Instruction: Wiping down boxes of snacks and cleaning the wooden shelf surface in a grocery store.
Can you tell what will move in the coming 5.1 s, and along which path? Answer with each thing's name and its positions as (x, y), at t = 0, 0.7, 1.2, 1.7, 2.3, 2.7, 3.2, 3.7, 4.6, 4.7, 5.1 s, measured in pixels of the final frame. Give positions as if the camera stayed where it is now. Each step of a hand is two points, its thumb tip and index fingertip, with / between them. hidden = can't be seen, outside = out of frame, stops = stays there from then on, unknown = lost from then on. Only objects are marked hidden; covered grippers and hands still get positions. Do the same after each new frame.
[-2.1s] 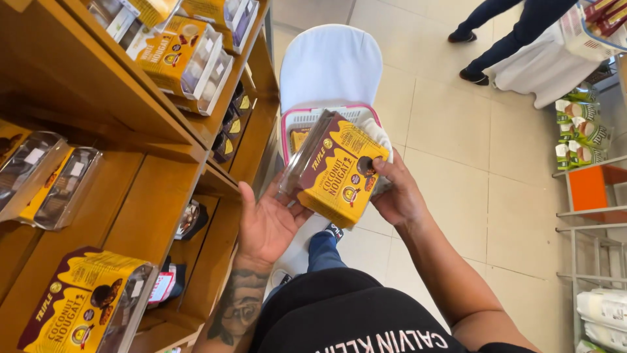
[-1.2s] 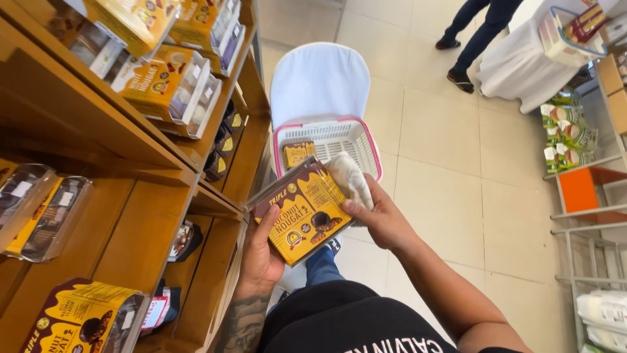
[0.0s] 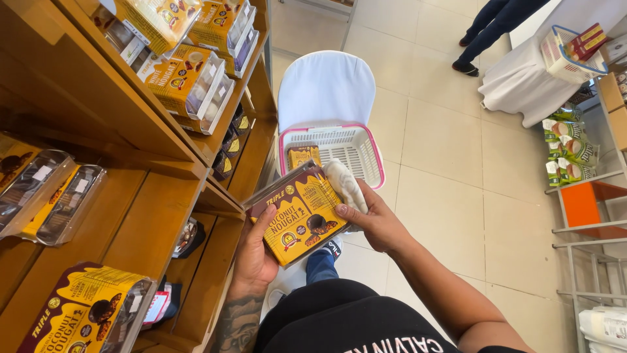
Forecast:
yellow coconut nougat box: (297, 213) (296, 213) (292, 212) (283, 217) (309, 240) (299, 225) (301, 219) (269, 210) (264, 210) (264, 207) (255, 215)
white cleaning cloth: (346, 186) (345, 188) (346, 187) (315, 204) (298, 207) (333, 168) (297, 161) (312, 251) (288, 215) (279, 234) (275, 217)
left hand: (271, 205)/(269, 198) (273, 207)/(270, 199) (278, 228)/(260, 202) (284, 232)/(261, 206) (309, 252)/(288, 208) (277, 246)/(264, 209) (273, 241)/(269, 213) (244, 222)/(246, 208) (259, 222)/(244, 209) (258, 220)/(243, 212) (254, 220)/(243, 213)
right hand: (332, 203)/(333, 176) (332, 205)/(332, 180) (337, 200)/(334, 190) (335, 229)/(310, 216) (316, 216)/(303, 201) (339, 176)/(327, 162) (335, 187)/(318, 198) (323, 208)/(304, 225) (303, 248)/(287, 236) (293, 267)/(276, 259) (291, 256)/(267, 242)

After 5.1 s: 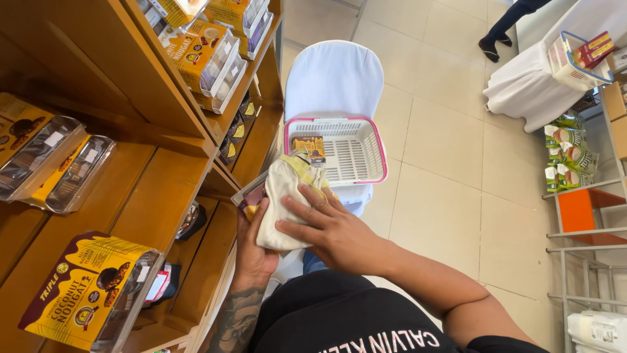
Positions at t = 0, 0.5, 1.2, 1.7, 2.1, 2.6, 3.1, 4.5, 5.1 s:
yellow coconut nougat box: (266, 199) (274, 205) (266, 200) (308, 235) (293, 217) (272, 204) (273, 197) (296, 187) (288, 198)
white cleaning cloth: (289, 201) (301, 188) (292, 197) (268, 195) (316, 167) (320, 209) (296, 212) (338, 172) (312, 173)
left hand: (266, 203)/(254, 197) (263, 203)/(251, 197) (267, 205)/(250, 196) (310, 227)/(294, 202) (283, 224)/(264, 201) (257, 207)/(249, 194) (261, 204)/(254, 196) (287, 210)/(262, 186) (287, 218)/(263, 194)
right hand: (302, 241)/(279, 225) (320, 223)/(296, 203) (314, 233)/(284, 216) (298, 212)/(267, 196) (340, 177)/(324, 162) (347, 224)/(324, 206) (307, 253)/(283, 239) (330, 187)/(330, 154) (321, 207)/(316, 178)

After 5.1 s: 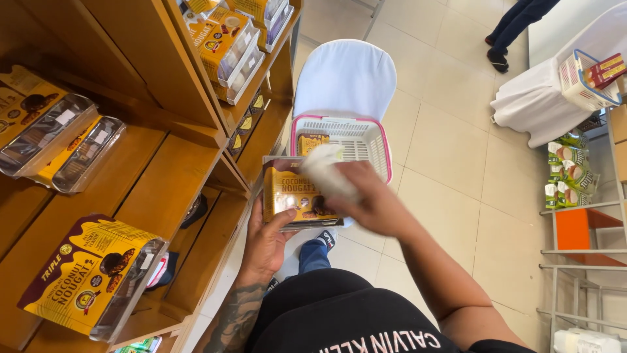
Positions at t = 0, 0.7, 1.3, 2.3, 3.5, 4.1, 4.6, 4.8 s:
yellow coconut nougat box: (297, 192) (322, 218) (328, 208) (317, 179) (329, 141) (319, 134) stops
white cleaning cloth: (326, 170) (291, 193) (320, 142) (357, 203) (357, 146) (346, 136) (346, 131) (342, 141)
left hand: (295, 212)/(272, 186) (320, 228)/(290, 190) (316, 238)/(296, 195) (313, 186)/(296, 175) (326, 149)/(308, 147) (315, 147)/(298, 145) (316, 151)/(297, 156) (324, 152)/(310, 160)
right hand: (332, 205)/(330, 175) (320, 201)/(290, 203) (331, 153)/(321, 141) (355, 181)/(347, 174) (346, 133)/(346, 134) (340, 128)/(336, 126) (343, 129)/(343, 121) (341, 142)/(345, 133)

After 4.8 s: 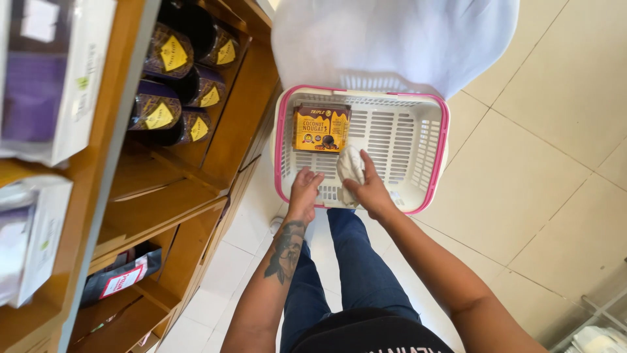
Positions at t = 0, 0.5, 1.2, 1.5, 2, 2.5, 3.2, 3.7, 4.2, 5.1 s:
white cleaning cloth: (350, 173) (282, 247) outside outside outside outside outside outside outside outside
left hand: (322, 172)/(304, 167) (280, 238)/(279, 213) outside outside outside outside outside outside outside outside
right hand: (346, 181)/(362, 150) (285, 279)/(281, 245) outside outside outside outside outside outside outside outside

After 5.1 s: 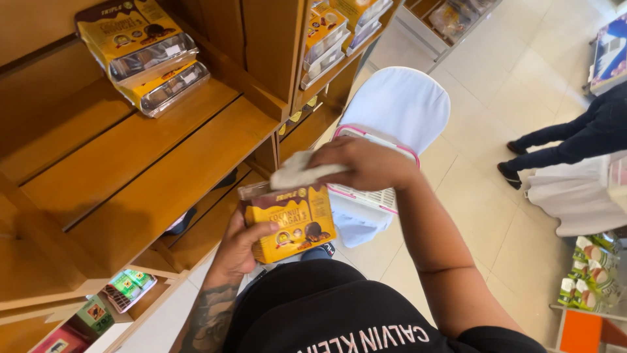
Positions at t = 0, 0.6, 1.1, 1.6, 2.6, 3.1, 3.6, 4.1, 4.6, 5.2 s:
white cleaning cloth: (300, 172) (264, 177) (256, 183) (287, 153) (302, 228) (330, 194) (338, 179) (330, 196) (283, 220) (336, 155)
yellow coconut nougat box: (289, 219) (289, 218) (290, 220) (259, 190) (280, 178) (286, 172) (298, 193) (266, 177) (265, 161) (313, 202)
left hand: (278, 228)/(264, 201) (288, 223)/(273, 194) (285, 225)/(273, 199) (247, 185)/(238, 172) (253, 191)/(252, 177) (280, 194)/(267, 170) (289, 209)/(280, 196) (259, 191)/(249, 181) (256, 177)/(252, 175) (300, 217)/(294, 195)
right hand: (321, 182)/(311, 172) (285, 202)/(272, 182) (271, 202)/(268, 185) (305, 185)/(283, 165) (312, 200)/(295, 196) (347, 161)/(319, 163) (341, 161)/(330, 154) (334, 218)/(320, 193) (297, 242)/(280, 230) (373, 153)/(345, 148)

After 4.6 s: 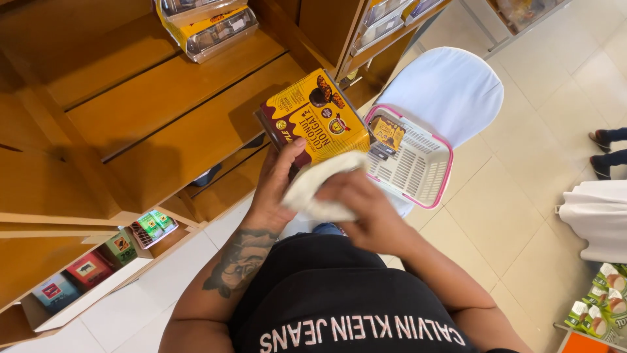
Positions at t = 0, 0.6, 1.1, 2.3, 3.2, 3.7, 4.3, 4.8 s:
white cleaning cloth: (321, 186) (383, 131) (388, 147) (402, 140) (441, 183) (464, 176) (433, 183) (432, 179)
yellow coconut nougat box: (313, 122) (352, 174) (346, 160) (359, 196) (408, 159) (441, 159) (425, 164) (422, 162)
left hand: (302, 137)/(296, 134) (340, 187)/(336, 163) (292, 140)/(302, 122) (348, 203)/(350, 156) (402, 147)/(389, 143) (442, 152)/(421, 147) (420, 158)/(409, 154) (419, 166)/(402, 164)
right hand: (331, 211)/(317, 196) (426, 135)/(393, 125) (394, 150)/(383, 128) (415, 135)/(407, 135) (443, 175)/(434, 167) (458, 172)/(460, 165) (437, 183)/(442, 176) (434, 179)/(440, 174)

